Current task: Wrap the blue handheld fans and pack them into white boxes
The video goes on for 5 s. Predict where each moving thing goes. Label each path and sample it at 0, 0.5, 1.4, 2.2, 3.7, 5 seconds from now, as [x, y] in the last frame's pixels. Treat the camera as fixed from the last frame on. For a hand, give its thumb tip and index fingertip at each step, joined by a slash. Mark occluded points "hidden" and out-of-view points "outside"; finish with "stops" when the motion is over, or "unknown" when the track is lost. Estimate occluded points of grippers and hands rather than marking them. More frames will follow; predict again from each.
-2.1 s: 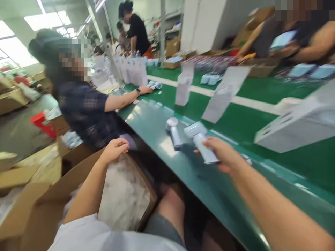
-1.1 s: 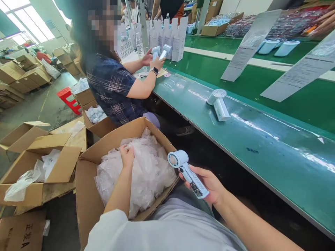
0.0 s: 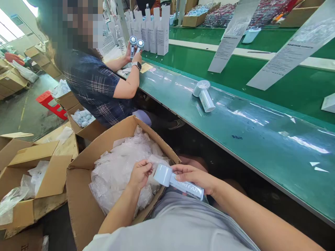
light blue handheld fan: [204, 96] [204, 96] [204, 96] [204, 96] [208, 143] [183, 188]
translucent wrapping bag: [157, 165] [158, 150] [156, 157] [162, 165] hidden hidden
left hand: [155, 165]/[154, 167] [164, 165]/[165, 169] [162, 174]/[166, 172] [169, 176]/[170, 176] [216, 170]/[214, 166] [164, 173]/[159, 174]
right hand: [175, 179]/[167, 172] [175, 179]/[166, 167] [175, 180]/[168, 172] [174, 172]/[176, 173] unknown

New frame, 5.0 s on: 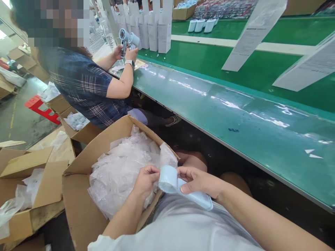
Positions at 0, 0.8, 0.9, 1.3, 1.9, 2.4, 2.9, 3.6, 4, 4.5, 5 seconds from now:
light blue handheld fan: [183, 187] [193, 198] [191, 206] [191, 192] [195, 190] [191, 189] [191, 187] [194, 179] [198, 181] [196, 184] [205, 198]
translucent wrapping bag: [166, 158] [162, 168] [167, 166] [164, 155] [170, 152] [168, 152] [170, 153] [179, 155] [183, 156] [176, 161] [187, 168]
left hand: [163, 173]/[158, 174] [166, 175]/[164, 174] [169, 178]/[167, 176] [160, 171]/[156, 171] [160, 179]/[170, 179] [165, 177]/[170, 176] [160, 165]/[159, 161] [176, 167]/[171, 163] [176, 164]/[174, 160] [183, 177]/[186, 180] [191, 185]/[195, 186]
right hand: [182, 192]/[171, 178] [195, 211]/[175, 160] [199, 218]/[171, 166] [188, 196]/[177, 177] [185, 186]/[183, 172] [183, 179]/[185, 171] [184, 174]/[186, 169] [187, 168]/[193, 166] [190, 168]/[195, 168] [187, 173]/[193, 169] [206, 179]/[210, 187]

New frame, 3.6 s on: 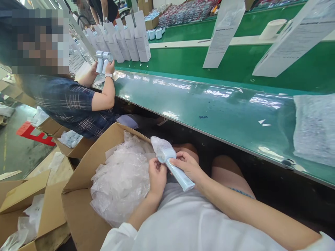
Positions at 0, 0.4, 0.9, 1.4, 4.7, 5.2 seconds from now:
light blue handheld fan: [174, 167] [179, 168] [180, 171] [194, 186] hidden hidden
translucent wrapping bag: [163, 150] [167, 149] [165, 154] [189, 165] hidden hidden
white product box: hidden hidden hidden hidden [290, 236] outside
left hand: [162, 162]/[159, 159] [159, 158]/[159, 155] [166, 168]/[170, 170] [172, 173]/[176, 173] unknown
right hand: [167, 159]/[175, 157] [171, 159]/[177, 158] [169, 164]/[176, 159] [186, 166]/[190, 171] [293, 222]/[293, 223] unknown

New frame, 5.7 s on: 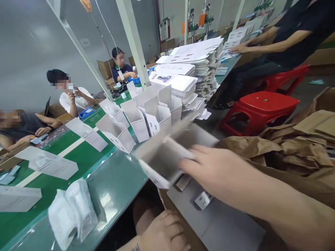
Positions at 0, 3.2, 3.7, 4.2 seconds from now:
white product box: [175, 153] hidden [117, 147] hidden
white product box: [194, 192] [202, 202] [185, 171] [139, 185]
right hand: [198, 168]/[193, 174] [213, 194]/[212, 199] [185, 193]/[185, 199] [95, 175]/[89, 171]

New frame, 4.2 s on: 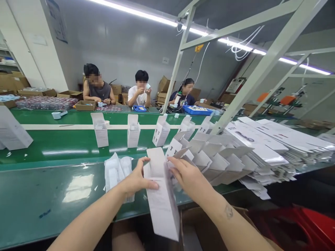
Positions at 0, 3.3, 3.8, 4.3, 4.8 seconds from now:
light blue handheld fan: [113, 174] [115, 177] [80, 166] outside [30, 113]
translucent wrapping bag: [113, 174] [113, 174] [78, 161] outside [34, 111]
white product box: hidden [19, 130] [19, 130] [19, 130] [62, 136]
left hand: [156, 184]/[148, 158] [109, 169]/[112, 179] [74, 170]/[78, 159] outside [6, 117]/[6, 114]
right hand: [173, 168]/[166, 161] [114, 191]/[111, 175] [77, 168]/[80, 164] [30, 140]/[32, 121] [66, 139]/[66, 126]

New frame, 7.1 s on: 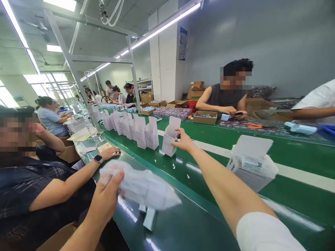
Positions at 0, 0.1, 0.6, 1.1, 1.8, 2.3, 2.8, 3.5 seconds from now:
light blue handheld fan: [137, 185] [141, 171] [196, 138] [199, 139] [205, 143] [201, 145] [205, 153] hidden
translucent wrapping bag: [140, 185] [143, 171] [193, 136] [197, 133] [205, 137] [200, 140] [203, 149] hidden
white product box: [170, 139] [174, 140] [192, 162] [194, 162] [199, 163] [200, 162] [204, 160] hidden
light blue handheld fan: [151, 215] [151, 215] [151, 215] [151, 215] [151, 215] [151, 215] [151, 215] outside
left hand: [121, 171]/[120, 168] [127, 158]/[126, 156] [200, 135]/[198, 129] [213, 132]/[205, 127] [197, 155]/[199, 133] [192, 149]/[195, 139] [154, 170]/[150, 175] outside
right hand: [171, 144]/[174, 131] [176, 147]/[179, 132] [198, 165]/[201, 143] [203, 166]/[202, 144] [207, 147]/[206, 144] [198, 150]/[205, 145] [211, 162]/[211, 150] outside

